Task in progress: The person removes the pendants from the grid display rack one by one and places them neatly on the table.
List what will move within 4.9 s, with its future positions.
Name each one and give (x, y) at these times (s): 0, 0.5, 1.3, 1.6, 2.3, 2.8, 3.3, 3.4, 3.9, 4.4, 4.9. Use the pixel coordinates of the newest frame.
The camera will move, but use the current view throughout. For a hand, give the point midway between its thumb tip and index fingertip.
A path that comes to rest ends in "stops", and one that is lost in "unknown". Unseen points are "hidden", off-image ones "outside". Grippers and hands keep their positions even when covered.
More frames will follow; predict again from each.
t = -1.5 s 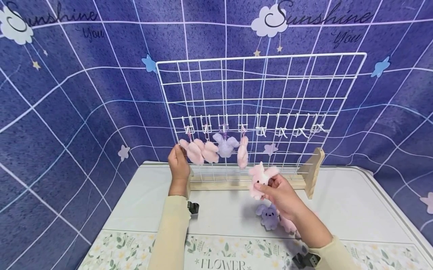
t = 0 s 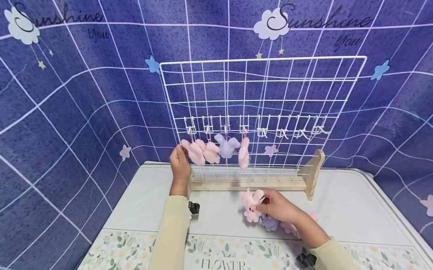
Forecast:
pink plush bunny pendant: (252, 205) (252, 213) (252, 217) stops
pink plush bunny pendant: (244, 154) (244, 154) (244, 154) (244, 154) (244, 154) (244, 154) (247, 151) (249, 151) (251, 151) (249, 153) (257, 155)
right hand: (250, 206) (249, 205) (250, 206) (248, 196) (246, 169) (251, 161) (254, 163) (254, 162) (258, 158) (258, 161) (261, 160)

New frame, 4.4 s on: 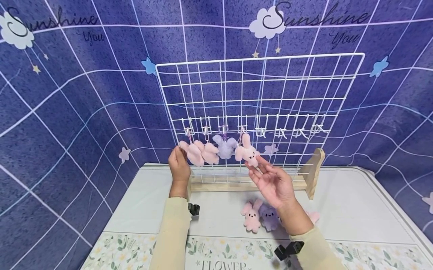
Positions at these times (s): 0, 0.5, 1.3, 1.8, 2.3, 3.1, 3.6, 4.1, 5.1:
pink plush bunny pendant: (248, 153) (256, 155) (260, 164) (256, 173) (244, 196) (238, 211) (237, 214) stops
right hand: (257, 162) (260, 161) (255, 164) (252, 172) (238, 192) (235, 206) (234, 208) (234, 208) (228, 188)

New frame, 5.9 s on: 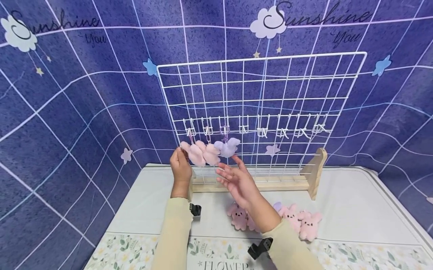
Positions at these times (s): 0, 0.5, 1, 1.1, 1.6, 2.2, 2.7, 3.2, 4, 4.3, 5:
purple plush bunny pendant: (227, 148) (227, 151) (225, 153) (226, 153) (226, 150) (223, 149) (222, 155) (223, 160) (226, 163) (226, 165) (227, 177)
right hand: (225, 162) (231, 157) (226, 156) (226, 156) (227, 156) (228, 155) (225, 155) (225, 157) (227, 160) (227, 163) (224, 175)

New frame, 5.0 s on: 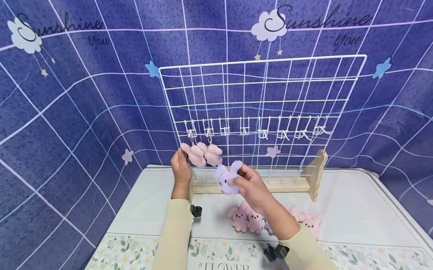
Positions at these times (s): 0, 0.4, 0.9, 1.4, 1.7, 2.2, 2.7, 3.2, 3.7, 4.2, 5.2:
purple plush bunny pendant: (228, 178) (225, 187) (225, 198) (223, 213) (224, 217) stops
pink plush bunny pendant: (213, 155) (213, 155) (213, 155) (213, 155) (213, 155) (213, 155) (213, 155) (213, 155) (213, 155) (212, 157) (222, 159)
right hand: (225, 176) (223, 182) (223, 192) (221, 205) (221, 210) (220, 210) (222, 209) (218, 193) (219, 167) (219, 164) (227, 168)

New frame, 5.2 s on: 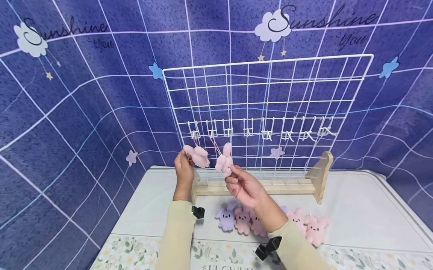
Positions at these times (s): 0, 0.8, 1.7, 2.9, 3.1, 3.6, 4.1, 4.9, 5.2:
pink plush bunny pendant: (225, 161) (228, 174) (221, 197) (214, 216) (213, 216) (212, 217) (213, 218) (209, 220) (209, 220)
right hand: (230, 169) (225, 174) (217, 198) (210, 210) (209, 211) (210, 204) (213, 206) (210, 197) (202, 180)

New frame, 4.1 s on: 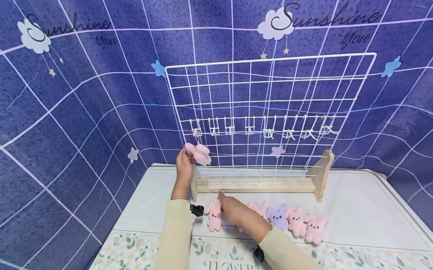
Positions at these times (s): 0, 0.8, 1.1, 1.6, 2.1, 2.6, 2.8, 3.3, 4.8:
pink plush bunny pendant: (200, 154) (200, 154) (200, 154) (201, 154) (206, 154) (207, 154) (207, 155) (207, 155) (210, 186)
right hand: (214, 203) (211, 195) (203, 178) (198, 174) (196, 173) (197, 173) (197, 174) (197, 176) (205, 191)

